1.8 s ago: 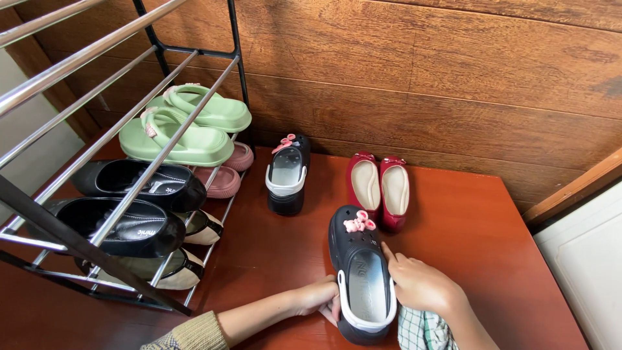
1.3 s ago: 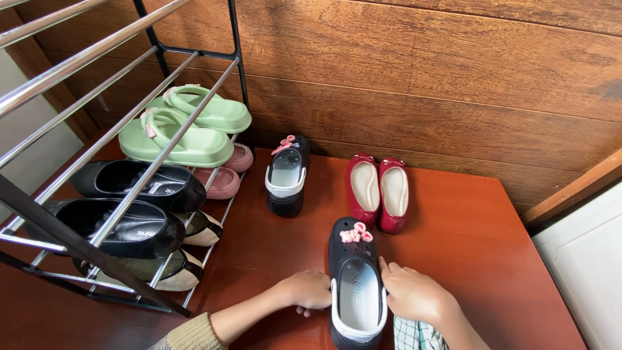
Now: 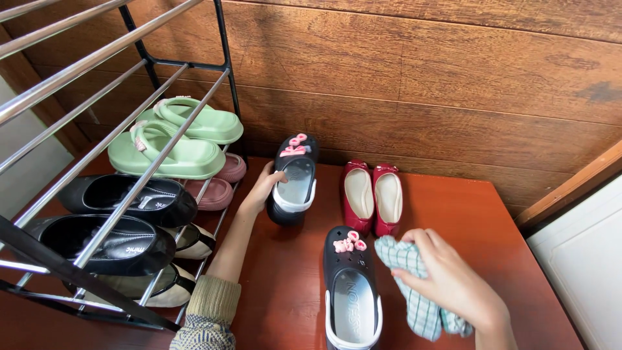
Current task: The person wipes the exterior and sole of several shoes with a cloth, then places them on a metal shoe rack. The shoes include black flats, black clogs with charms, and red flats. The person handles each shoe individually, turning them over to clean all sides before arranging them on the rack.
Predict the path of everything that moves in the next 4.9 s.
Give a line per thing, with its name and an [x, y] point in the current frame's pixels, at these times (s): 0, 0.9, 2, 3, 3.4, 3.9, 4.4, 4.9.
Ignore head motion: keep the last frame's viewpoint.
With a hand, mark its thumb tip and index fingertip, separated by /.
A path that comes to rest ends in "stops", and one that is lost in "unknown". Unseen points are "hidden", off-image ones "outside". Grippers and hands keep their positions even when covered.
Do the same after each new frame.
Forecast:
black clog with heart and bow charms: [294, 178] [348, 210] [359, 208] [339, 193] [353, 228] [345, 262] [340, 253] [343, 256]
green checked cloth: [420, 287] [424, 220] [404, 266] [382, 254] [451, 234] [400, 237] [404, 238] [427, 232]
left hand: [284, 180]/[284, 165] [304, 241]/[324, 164] [306, 251]/[321, 162] [288, 213]/[311, 208] [293, 247]/[339, 185] [320, 292]/[340, 227] [323, 282]/[332, 226] [330, 283]/[328, 233]
right hand: [395, 272]/[405, 247] [427, 202]/[441, 183] [401, 273]/[406, 242] [370, 259]/[365, 243] [461, 210]/[476, 197] [414, 244]/[377, 229] [345, 254]/[325, 256] [395, 240]/[364, 220]

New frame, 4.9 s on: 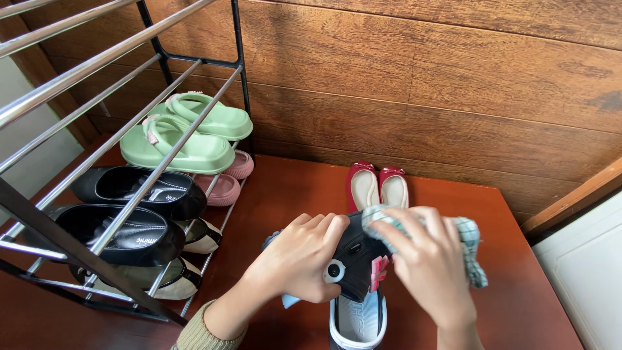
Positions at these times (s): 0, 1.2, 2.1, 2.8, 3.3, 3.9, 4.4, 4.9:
black clog with heart and bow charms: [352, 258] [355, 254] [336, 185] [313, 166] [345, 176] [351, 189] [374, 190] [363, 186]
green checked cloth: [437, 236] [424, 223] [366, 254] [364, 252] [409, 257] [440, 248] [461, 230] [411, 235]
left hand: [338, 284]/[338, 234] [337, 285]/[332, 242] [290, 214]/[285, 169] [302, 195]/[305, 174] [252, 193]/[255, 157] [270, 218]/[277, 151] [315, 253]/[279, 161] [328, 248]/[282, 167]
right hand: [404, 243]/[374, 223] [407, 226]/[377, 208] [370, 244]/[368, 246] [319, 251]/[382, 209] [402, 237]/[427, 180] [451, 231]/[481, 174] [484, 215]/[491, 210] [407, 240]/[410, 225]

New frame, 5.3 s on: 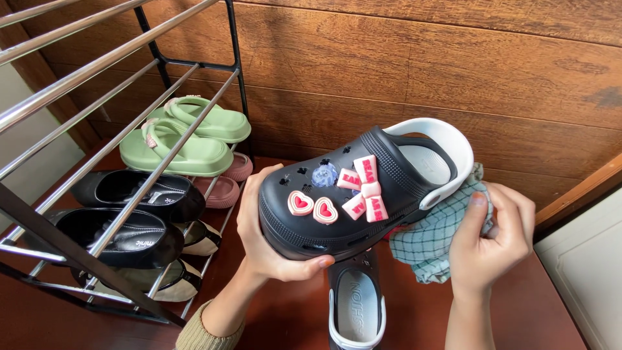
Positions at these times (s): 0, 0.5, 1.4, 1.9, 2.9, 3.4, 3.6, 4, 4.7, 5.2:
black clog with heart and bow charms: [362, 192] [349, 176] [338, 192] [338, 219] [331, 245] [316, 230] [326, 244] [334, 242] [334, 246] [333, 239]
green checked cloth: [437, 233] [359, 248] [418, 230] [423, 251] [442, 250] [449, 261] [425, 284] [417, 290] [469, 273] [414, 279]
left hand: [327, 259]/[283, 173] [336, 235]/[276, 170] [301, 252]/[256, 167] [312, 279]/[277, 189] [286, 293]/[292, 189] [265, 272]/[273, 173] [285, 286]/[297, 187] [302, 286]/[306, 191] [302, 292]/[306, 197] [303, 284]/[305, 190]
right hand: [486, 193]/[481, 184] [354, 259]/[356, 236] [445, 196]/[448, 179] [419, 231]/[410, 220] [430, 220]/[429, 204] [439, 243]/[446, 226] [400, 262]/[404, 257] [397, 259]/[414, 271] [409, 275]/[399, 267] [409, 244]/[396, 250]

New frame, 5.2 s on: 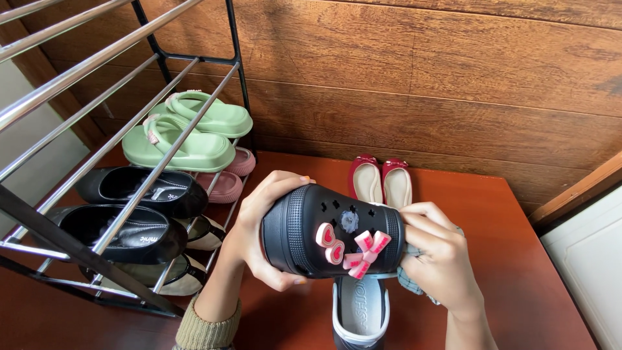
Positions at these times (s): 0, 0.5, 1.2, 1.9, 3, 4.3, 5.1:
black clog with heart and bow charms: [335, 233] [331, 227] [355, 236] [329, 193] [354, 210] [390, 232] [327, 208]
green checked cloth: [418, 272] [458, 235] [402, 242] [403, 239] [380, 268] [453, 245] [458, 262]
left hand: [305, 279]/[305, 183] [310, 275]/[303, 182] [356, 280]/[357, 207] [311, 247]/[250, 163] [354, 272]/[328, 187] [379, 255]/[389, 283] [319, 260]/[287, 200]
right hand: [413, 237]/[399, 243] [474, 205]/[482, 194] [387, 242]/[379, 231] [383, 259]/[364, 248] [369, 280]/[358, 274] [431, 219]/[413, 205] [452, 231]/[438, 222]

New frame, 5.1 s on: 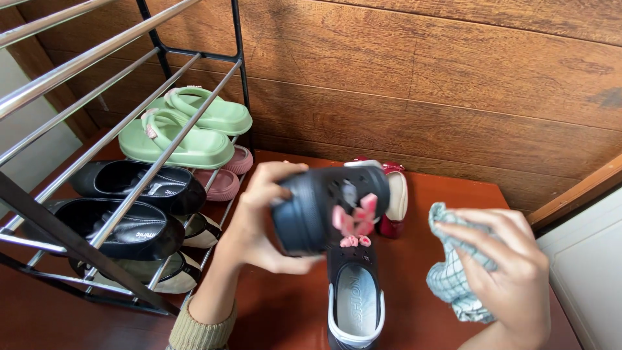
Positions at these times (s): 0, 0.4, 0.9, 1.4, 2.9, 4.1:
black clog with heart and bow charms: [330, 207] [291, 218] [302, 248] [304, 257] [301, 279] [303, 283]
green checked cloth: [461, 264] [447, 281] [429, 276] [424, 274] stops
left hand: [320, 259]/[291, 198] [269, 221]/[253, 152] [286, 194]/[319, 179] [299, 202]/[327, 195] [289, 226]/[302, 222] [290, 217]/[306, 225]
right hand: [452, 234]/[439, 224] [439, 242]/[430, 239] [392, 263]/[393, 264] [388, 265]/[393, 268] [354, 286]/[369, 274] [331, 319]/[318, 320]

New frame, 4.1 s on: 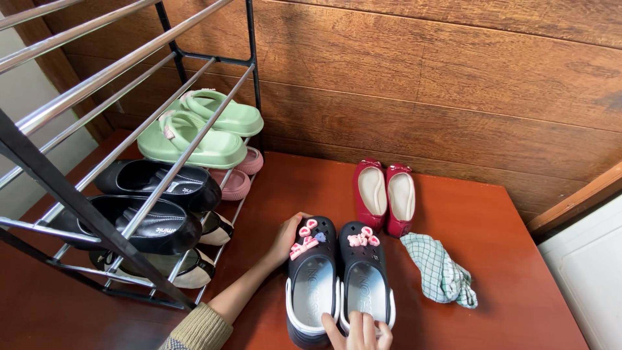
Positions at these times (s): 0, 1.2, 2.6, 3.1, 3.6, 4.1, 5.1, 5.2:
black clog with pink bear charm: [364, 280] [375, 288] [352, 151] [318, 57] [283, 55] [243, 39] [209, 25] [214, 29]
black clog with heart and bow charms: [312, 280] [320, 291] [285, 161] [260, 89] [183, 50] [136, 47] [127, 45] [129, 45]
left hand: [299, 215]/[315, 223] [295, 232]/[302, 234] [312, 232]/[331, 219] [327, 171]/[327, 141] [253, 117]/[259, 85] [219, 100]/[214, 61] [208, 88]/[196, 27] [209, 87]/[194, 27]
right hand: [340, 313]/[328, 313] [352, 318]/[386, 316] [365, 220]/[396, 188] [351, 128]/[383, 79] [304, 113]/[321, 56] [270, 91]/[274, 28] [233, 74]/outside [236, 74]/[250, 3]

